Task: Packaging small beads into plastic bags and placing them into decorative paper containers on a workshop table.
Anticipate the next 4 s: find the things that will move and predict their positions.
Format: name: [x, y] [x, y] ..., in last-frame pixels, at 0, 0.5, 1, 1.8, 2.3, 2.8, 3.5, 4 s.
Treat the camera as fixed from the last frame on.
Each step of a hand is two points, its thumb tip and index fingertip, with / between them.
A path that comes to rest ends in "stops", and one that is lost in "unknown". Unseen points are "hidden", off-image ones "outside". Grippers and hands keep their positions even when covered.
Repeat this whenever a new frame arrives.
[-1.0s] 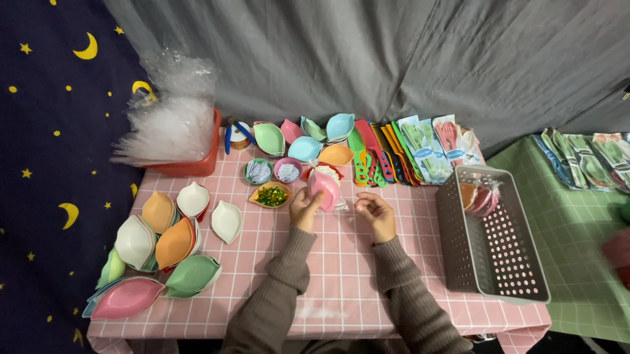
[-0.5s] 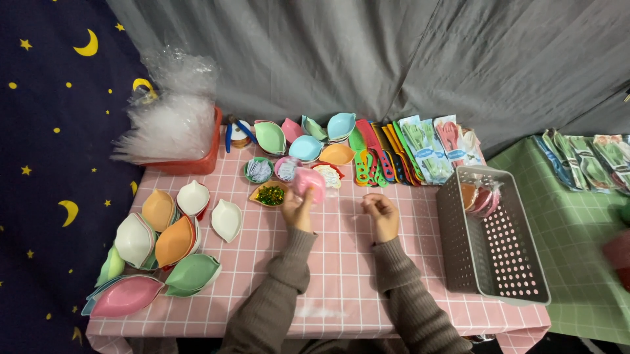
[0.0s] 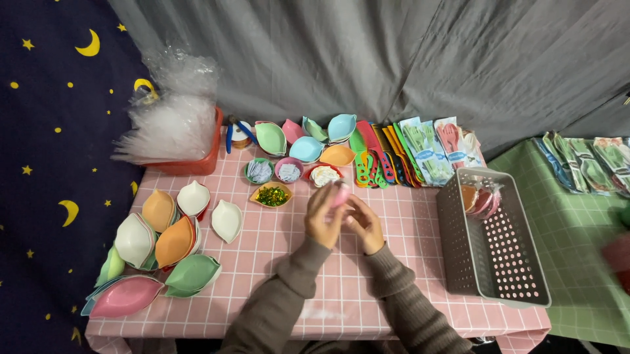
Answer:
pink leaf-shaped dish in clear plastic bag: [340, 196] [354, 202] [357, 201] [361, 213] [462, 215] [487, 197] [475, 190] [484, 181]
left hand: [344, 204]/[336, 186] [332, 204]/[331, 184] [339, 204]/[333, 212] [347, 210]/[347, 202] [354, 219]/[351, 195] [353, 235]/[350, 208] stops
right hand: [344, 216]/[348, 192] [371, 198]/[363, 192] [378, 196]/[371, 188] [374, 214]/[379, 200] [464, 219]/[495, 202] [492, 203]/[508, 188] [463, 200]/[474, 188] [498, 187]/[499, 172]

